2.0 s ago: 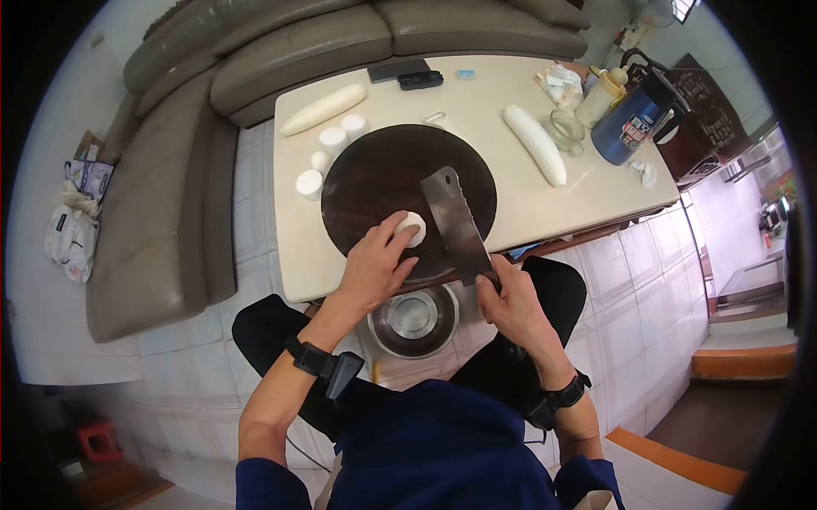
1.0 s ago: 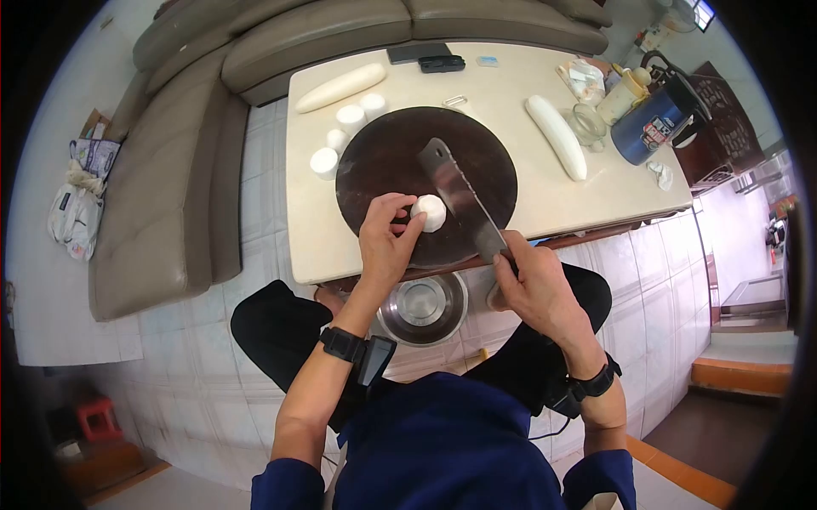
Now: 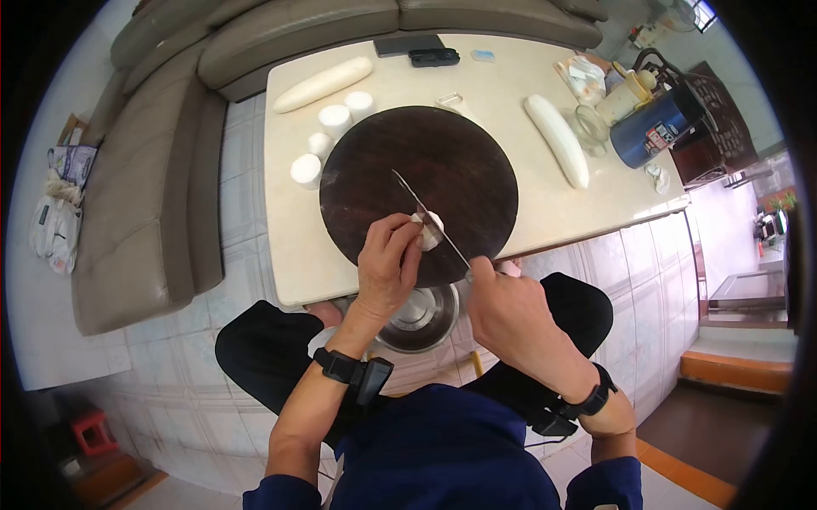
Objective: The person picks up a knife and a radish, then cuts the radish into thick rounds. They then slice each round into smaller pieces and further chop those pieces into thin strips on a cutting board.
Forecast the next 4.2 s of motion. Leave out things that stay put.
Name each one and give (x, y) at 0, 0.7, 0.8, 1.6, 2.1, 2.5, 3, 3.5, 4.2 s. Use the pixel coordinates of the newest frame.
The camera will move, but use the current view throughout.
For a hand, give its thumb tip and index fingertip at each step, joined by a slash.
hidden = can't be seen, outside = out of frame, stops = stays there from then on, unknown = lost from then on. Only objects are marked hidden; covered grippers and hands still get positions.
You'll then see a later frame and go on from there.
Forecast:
steel cleaver with black handle: (431, 219) (439, 234) (436, 230) (434, 218) (438, 219) (497, 209) (489, 228) (489, 217) (461, 212)
left hand: (414, 238)/(416, 226) (456, 169)/(444, 138) (454, 166)/(441, 136) (280, 308)/(267, 267) (332, 258)/(324, 236) (406, 262)/(433, 202) (431, 250)/(431, 207) (438, 245)/(421, 209) (434, 239)/(421, 211)
right hand: (477, 292)/(481, 281) (468, 283)/(472, 271) (467, 285)/(469, 269) (468, 271)/(478, 267) (470, 272)/(481, 274) (515, 273)/(523, 278) (508, 285)/(513, 286) (510, 277)/(518, 281) (493, 282)/(506, 284)

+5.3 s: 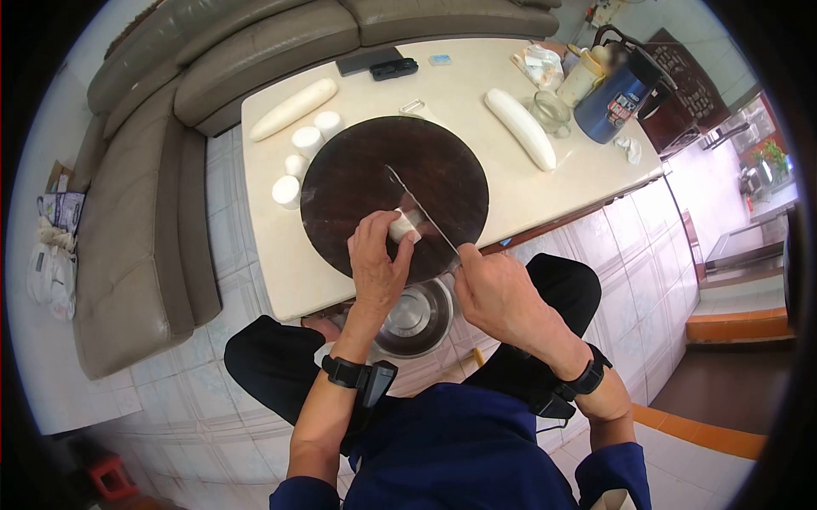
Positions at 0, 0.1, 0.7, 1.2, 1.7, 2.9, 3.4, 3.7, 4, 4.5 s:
steel cleaver with black handle: (421, 212) (420, 214) (408, 205) (424, 232) (421, 231) (520, 170) (526, 176) (525, 177) (527, 181) (532, 189)
white radish chunk: (405, 227) (405, 227) (406, 226) (408, 221) (408, 221) (408, 221) (408, 221) (413, 216) (392, 179) (393, 268)
left hand: (410, 236)/(397, 215) (410, 236)/(397, 215) (401, 233)/(390, 213) (429, 160)/(412, 137) (417, 166)/(403, 141) (362, 187)/(348, 156) (360, 183)/(356, 160) (421, 222)/(424, 199) (400, 181)/(395, 171) (395, 266)/(400, 254)
right hand: (463, 274)/(473, 273) (464, 277)/(472, 275) (450, 268)/(460, 262) (453, 278)/(457, 265) (451, 274)/(455, 264) (531, 203)/(521, 203) (534, 206)/(528, 209) (534, 206)/(527, 209) (534, 208)/(527, 211) (542, 232)/(533, 232)

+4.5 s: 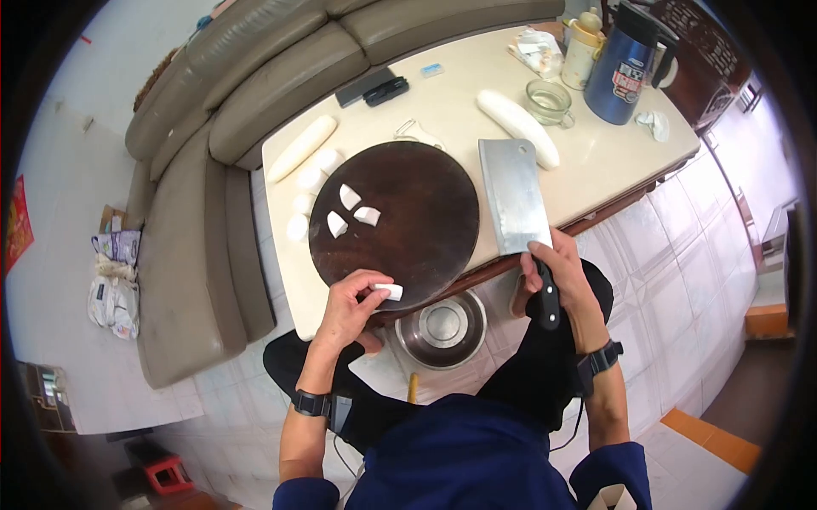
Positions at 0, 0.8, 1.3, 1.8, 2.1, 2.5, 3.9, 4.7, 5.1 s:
steel cleaver with black handle: (516, 199) (404, 259) (409, 256) (420, 252) (419, 253) (399, 267) (398, 294) (365, 262) (384, 269)
left hand: (384, 292)/(388, 280) (395, 299)/(386, 282) (391, 295)/(376, 280) (385, 280)/(396, 262) (385, 279)/(384, 270) (381, 300)/(375, 287) (376, 313)/(378, 307) (384, 307)/(384, 301) (394, 298)/(390, 291)
right hand: (531, 246)/(522, 246) (447, 299)/(451, 291) (451, 300)/(453, 287) (456, 296)/(460, 288) (454, 295)/(461, 289) (447, 309)/(452, 301) (458, 340)/(453, 315) (414, 309)/(415, 299) (440, 312)/(440, 303)

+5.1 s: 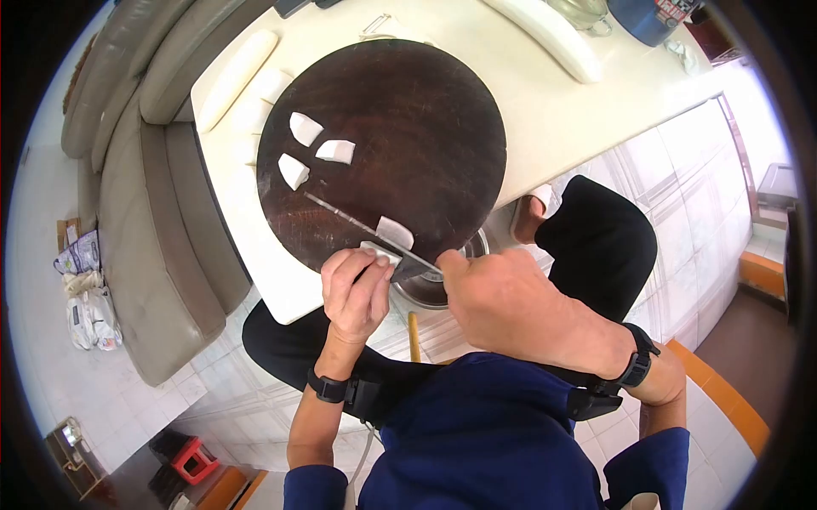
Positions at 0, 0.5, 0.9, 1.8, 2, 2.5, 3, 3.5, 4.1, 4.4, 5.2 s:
steel cleaver with black handle: (373, 236) (373, 269) (366, 262) (361, 230) (375, 226) (368, 274) (355, 259) (326, 246) (356, 248) (369, 254) (351, 246)
left hand: (389, 265)/(384, 261) (381, 271)/(380, 265) (373, 274)/(377, 269) (388, 266)/(385, 264) (389, 266)/(386, 266) (374, 276)/(376, 277) (376, 276)/(376, 283) (382, 272)/(379, 270) stops
right hand: (464, 291)/(463, 281) (475, 324)/(473, 311) (466, 322)/(465, 303) (454, 286)/(454, 275) (464, 289)/(465, 279) (475, 324)/(474, 314) (459, 317)/(462, 303) (417, 293)/(417, 280) (451, 309)/(461, 299) (464, 317)/(471, 308) (452, 306)/(456, 297)

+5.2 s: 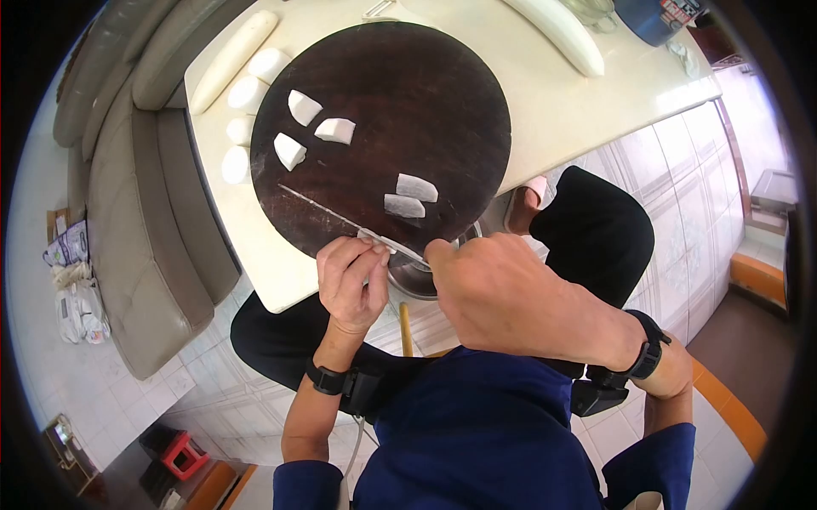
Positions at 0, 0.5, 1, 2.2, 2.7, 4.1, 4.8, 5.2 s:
steel cleaver with black handle: (352, 226) (347, 228) (332, 212) (408, 159) (370, 174) (430, 244) (392, 234) (385, 241)
white radish chunk: (374, 241) (373, 242) (372, 234) (372, 220) (385, 235) (383, 231) stops
left hand: (383, 252)/(379, 251) (382, 253)/(379, 251) (381, 250)/(377, 247) (361, 246)/(364, 211) (395, 238)/(387, 220) (382, 247)/(380, 233) (389, 248)/(388, 234) (378, 255)/(375, 257)
right hand: (455, 290)/(461, 280) (449, 293)/(446, 277) (420, 271)/(427, 257) (483, 227)/(503, 234) (453, 236)/(476, 236) (527, 294)/(537, 289) (499, 293)/(501, 281) (493, 302)/(494, 283)

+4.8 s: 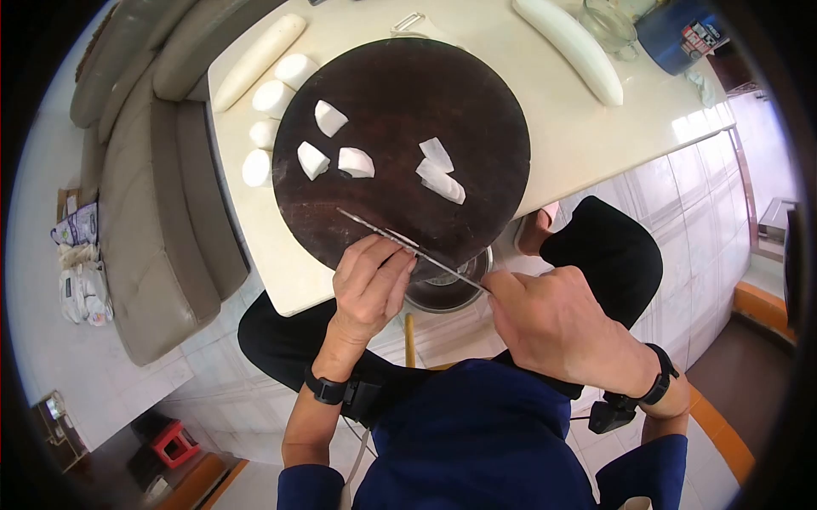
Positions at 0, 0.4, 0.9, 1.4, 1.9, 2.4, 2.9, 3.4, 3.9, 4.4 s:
steel cleaver with black handle: (412, 251) (405, 258) (386, 235) (399, 254) (395, 254) (365, 217) (383, 250) (373, 245) (373, 202) (368, 243)
left hand: (406, 263)/(407, 251) (394, 268)/(392, 271) (403, 269)/(399, 264) stops
right hand: (509, 315)/(512, 304) (503, 323)/(506, 306) (482, 301)/(482, 284) (503, 325)/(503, 305) (491, 318)/(492, 302) (450, 285)/(455, 273) (485, 315)/(488, 304) (472, 312)/(469, 294) (453, 279)/(458, 267) (459, 304)/(467, 302)

